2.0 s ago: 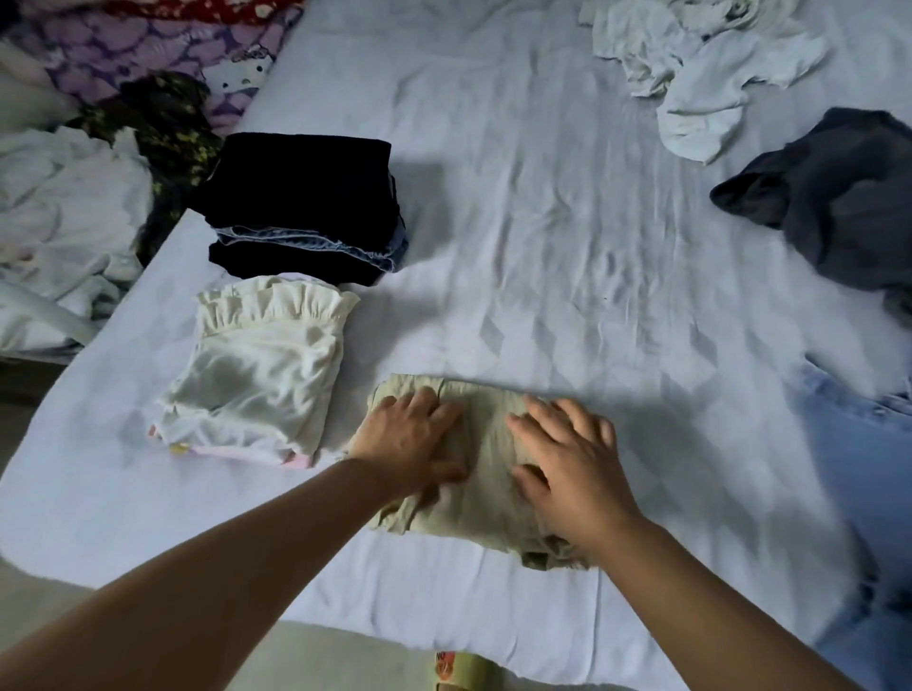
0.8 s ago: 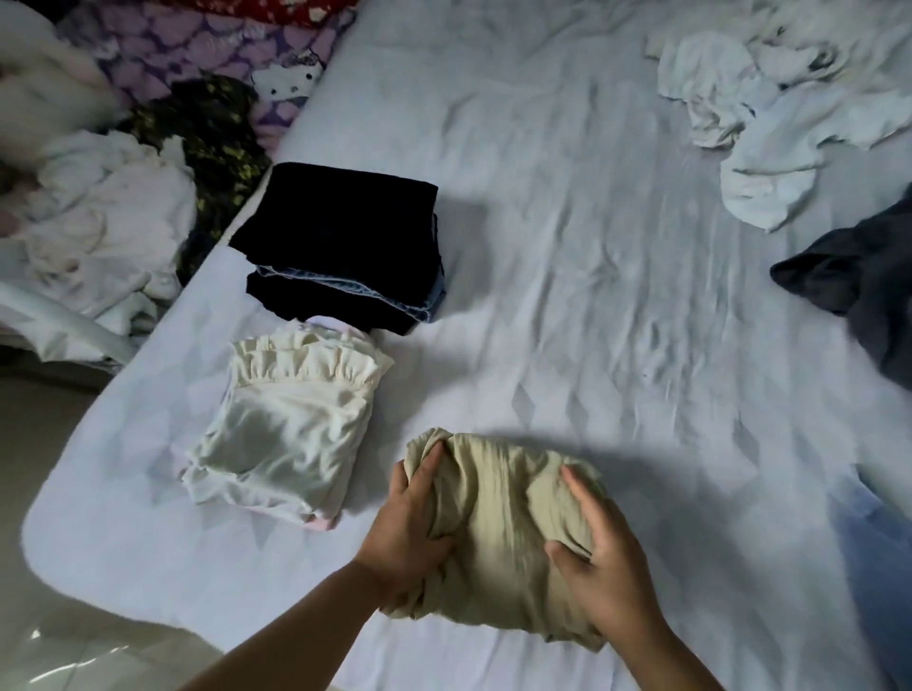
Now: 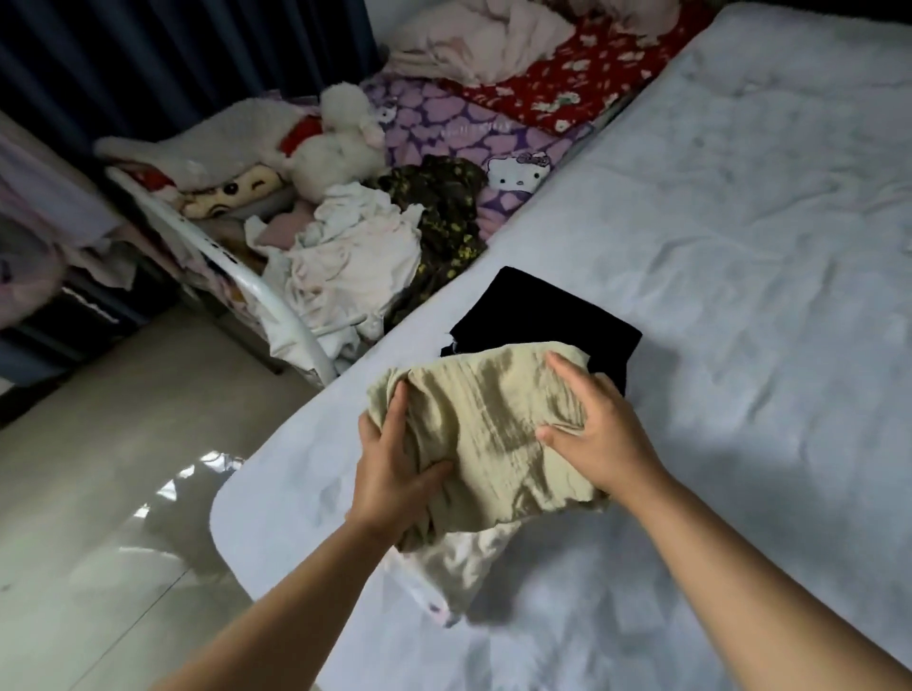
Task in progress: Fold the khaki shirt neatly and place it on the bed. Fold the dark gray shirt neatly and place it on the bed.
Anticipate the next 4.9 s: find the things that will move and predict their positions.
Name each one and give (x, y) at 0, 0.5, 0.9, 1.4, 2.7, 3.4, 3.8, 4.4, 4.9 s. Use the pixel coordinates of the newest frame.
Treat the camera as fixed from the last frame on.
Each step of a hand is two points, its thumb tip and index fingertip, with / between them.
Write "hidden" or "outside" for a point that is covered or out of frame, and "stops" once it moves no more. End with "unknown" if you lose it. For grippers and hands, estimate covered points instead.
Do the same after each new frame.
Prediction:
folded khaki shirt: (487, 439) (547, 303) (541, 336) (548, 316) hidden hidden (619, 377) stops
left hand: (448, 462)/(402, 378) (517, 305)/(522, 240) (513, 326)/(507, 294) (532, 304)/(532, 277) outside outside outside unknown
right hand: (537, 426)/(545, 348) (584, 314)/(633, 279) (559, 341)/(573, 322) (585, 324)/(605, 311) outside outside outside outside unknown

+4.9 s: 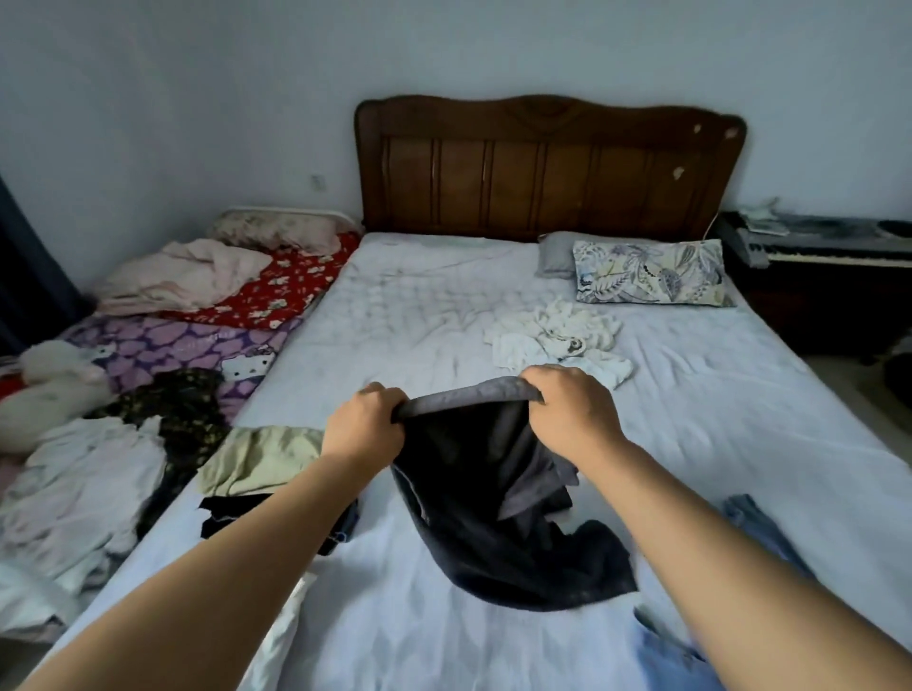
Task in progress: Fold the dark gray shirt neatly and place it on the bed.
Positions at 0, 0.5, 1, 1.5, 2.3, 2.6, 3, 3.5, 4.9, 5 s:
dark gray button-up shirt: (492, 506) (487, 449) (495, 480) (499, 464) (501, 470) (510, 496) (511, 533) (504, 530) (485, 552) (484, 554)
left hand: (390, 423)/(408, 408) (391, 306)/(379, 284) (418, 330)/(417, 343) (429, 298)/(454, 283) (439, 180)/(438, 175) (465, 90)/(331, 138) (489, 337)/(432, 345) (461, 432)/(454, 435) (466, 512)/(473, 506) (465, 506)/(469, 502)
right hand: (545, 396)/(531, 394) (625, 326)/(626, 341) (586, 347)/(629, 382) (618, 311)/(606, 299) (720, 189)/(712, 197) (856, 56)/(861, 83) (603, 337)/(650, 366) (558, 443)/(571, 453) (484, 512)/(477, 501) (510, 495)/(507, 494)

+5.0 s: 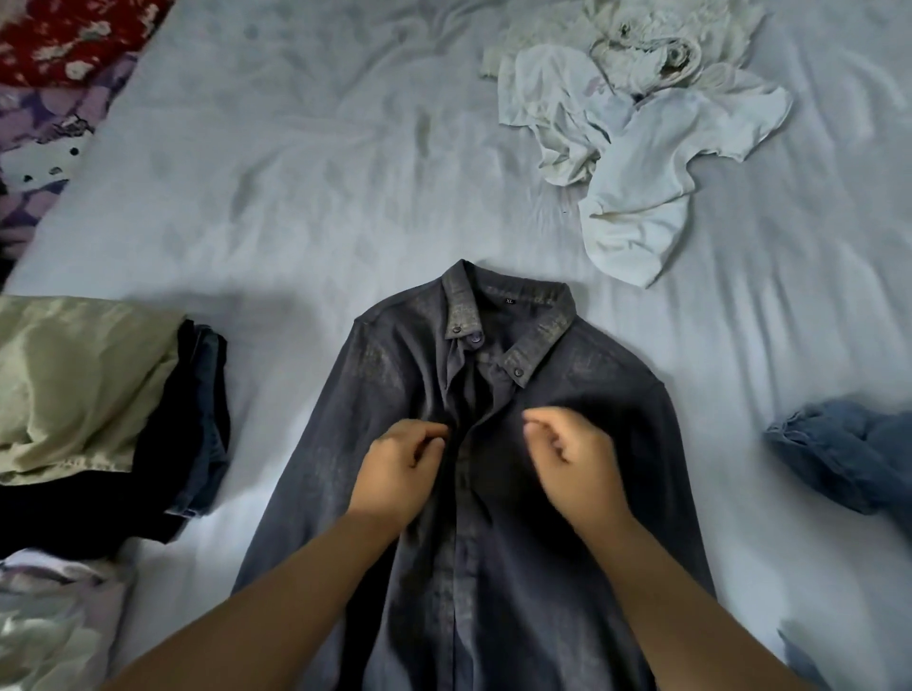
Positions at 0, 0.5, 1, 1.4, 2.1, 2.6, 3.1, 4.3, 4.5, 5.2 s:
dark gray button-up shirt: (473, 534) (477, 523) (496, 539) (490, 557) (474, 653) (473, 672) (465, 683) outside outside outside
left hand: (433, 436)/(444, 423) (357, 425)/(353, 379) (392, 422)/(374, 378) (461, 562)/(469, 504) outside outside outside outside outside outside
right hand: (529, 420)/(522, 411) (642, 470)/(654, 407) (633, 433)/(638, 395) (505, 609)/(508, 549) outside outside outside outside outside outside

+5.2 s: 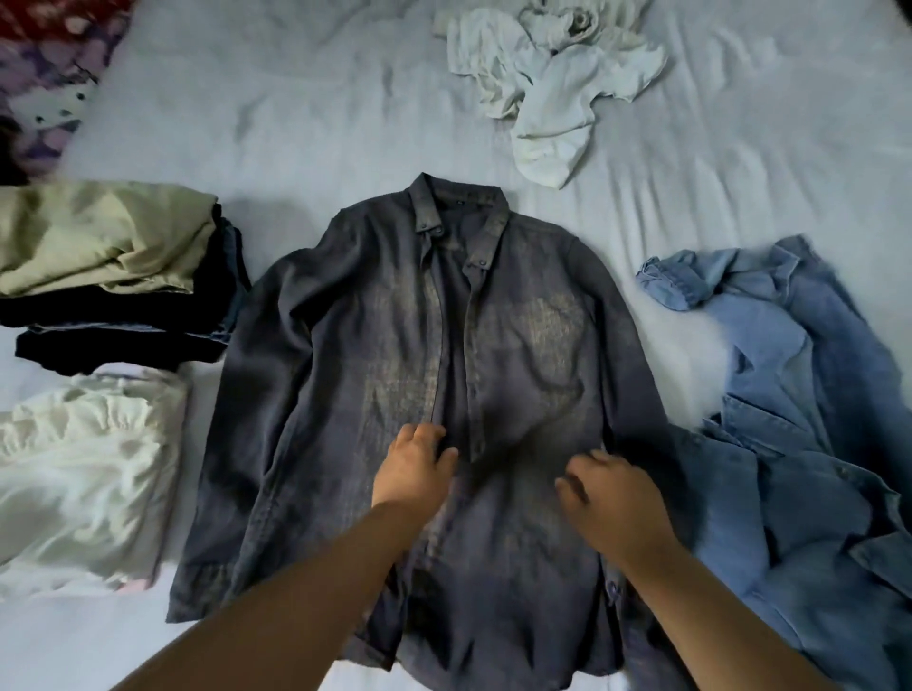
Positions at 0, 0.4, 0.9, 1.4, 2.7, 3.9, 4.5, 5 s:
dark gray button-up shirt: (453, 427) (462, 388) (468, 346) (472, 327) (454, 312) stops
left hand: (451, 443)/(439, 425) (476, 318)/(466, 305) (485, 263)/(474, 255) (486, 210)/(475, 208) (451, 220)/(443, 221) (415, 242)/(418, 235) (433, 236)/(441, 250) (446, 248)/(446, 252)
right hand: (564, 487)/(583, 503) (540, 320)/(551, 329) (547, 245)/(559, 227) (559, 224)/(568, 221) (474, 228)/(466, 211) (457, 256)/(450, 234) (460, 256)/(467, 256) (452, 251)/(456, 255)

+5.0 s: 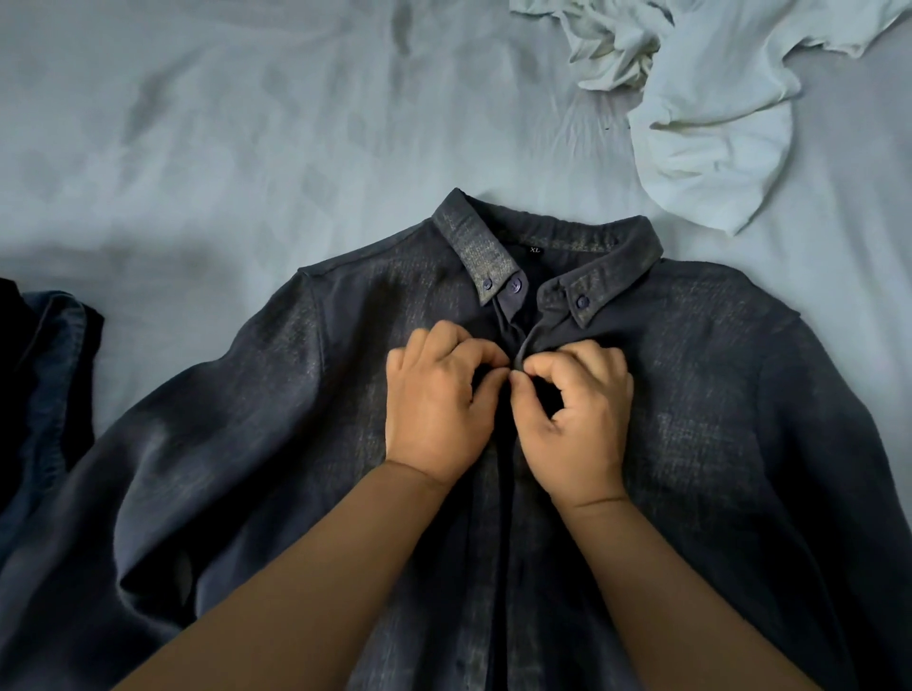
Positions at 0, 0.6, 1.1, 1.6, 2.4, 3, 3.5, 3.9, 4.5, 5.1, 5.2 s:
dark gray button-up shirt: (502, 513) (514, 506) (504, 509) (507, 505) (519, 460) (509, 437) (519, 441) stops
left hand: (504, 362)/(500, 361) (536, 360)/(541, 367) (519, 354)/(526, 363) (536, 345)/(519, 330) (503, 271)/(525, 239) (518, 278)/(520, 276) (548, 273)/(539, 292) (543, 290)/(544, 299) (542, 286)/(537, 293) (538, 290)/(544, 290) (537, 291)/(543, 291)
right hand: (517, 367)/(521, 370) (551, 371)/(541, 368) (522, 371)/(532, 375) (533, 366)/(541, 371) (594, 279)/(601, 239) (549, 284)/(549, 283) (555, 291)/(559, 281) (548, 291)/(547, 284) (548, 286)/(545, 287) (554, 307)/(551, 292) (550, 308)/(550, 293)

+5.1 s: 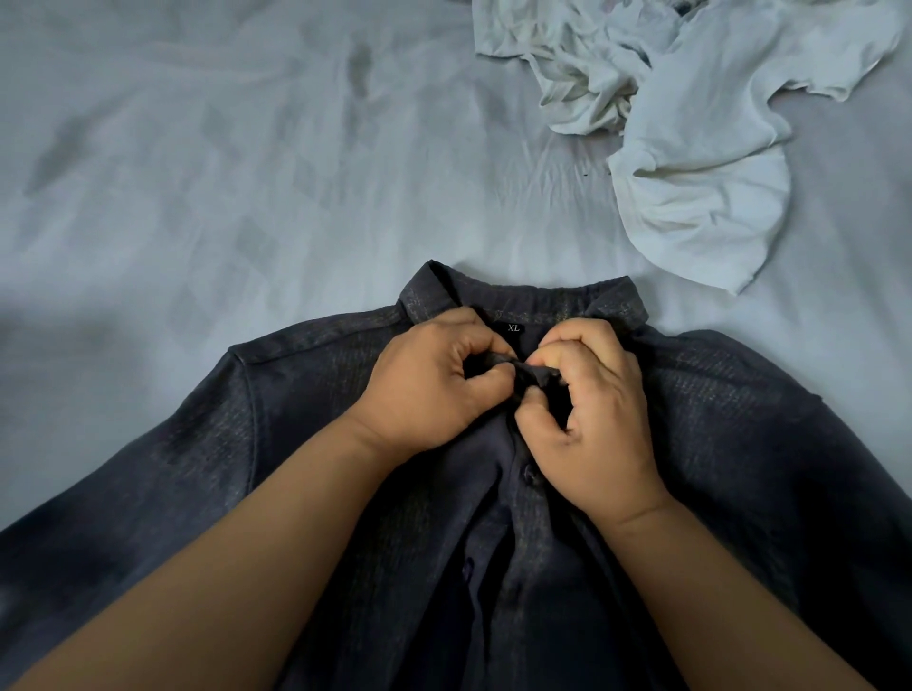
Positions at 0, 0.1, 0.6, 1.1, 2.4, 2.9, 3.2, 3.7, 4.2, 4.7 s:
dark gray button-up shirt: (496, 570) (496, 570) (495, 571) (498, 567) outside outside outside outside outside outside
left hand: (514, 366)/(522, 364) (513, 367)/(522, 365) (518, 378)/(524, 376) (533, 392)/(523, 377) (507, 559)/(503, 518) (492, 585)/(510, 609) (498, 585)/(513, 612) (502, 596)/(508, 613) (502, 576)/(490, 534) (479, 626)/(491, 591)
right hand: (535, 386)/(530, 365) (530, 387)/(529, 366) (538, 386)/(531, 375) (536, 362)/(549, 337) (569, 637)/(566, 615) (529, 622)/(522, 594) (533, 619)/(528, 605) (527, 619)/(515, 610) (525, 615)/(524, 590) (580, 616)/(564, 593)

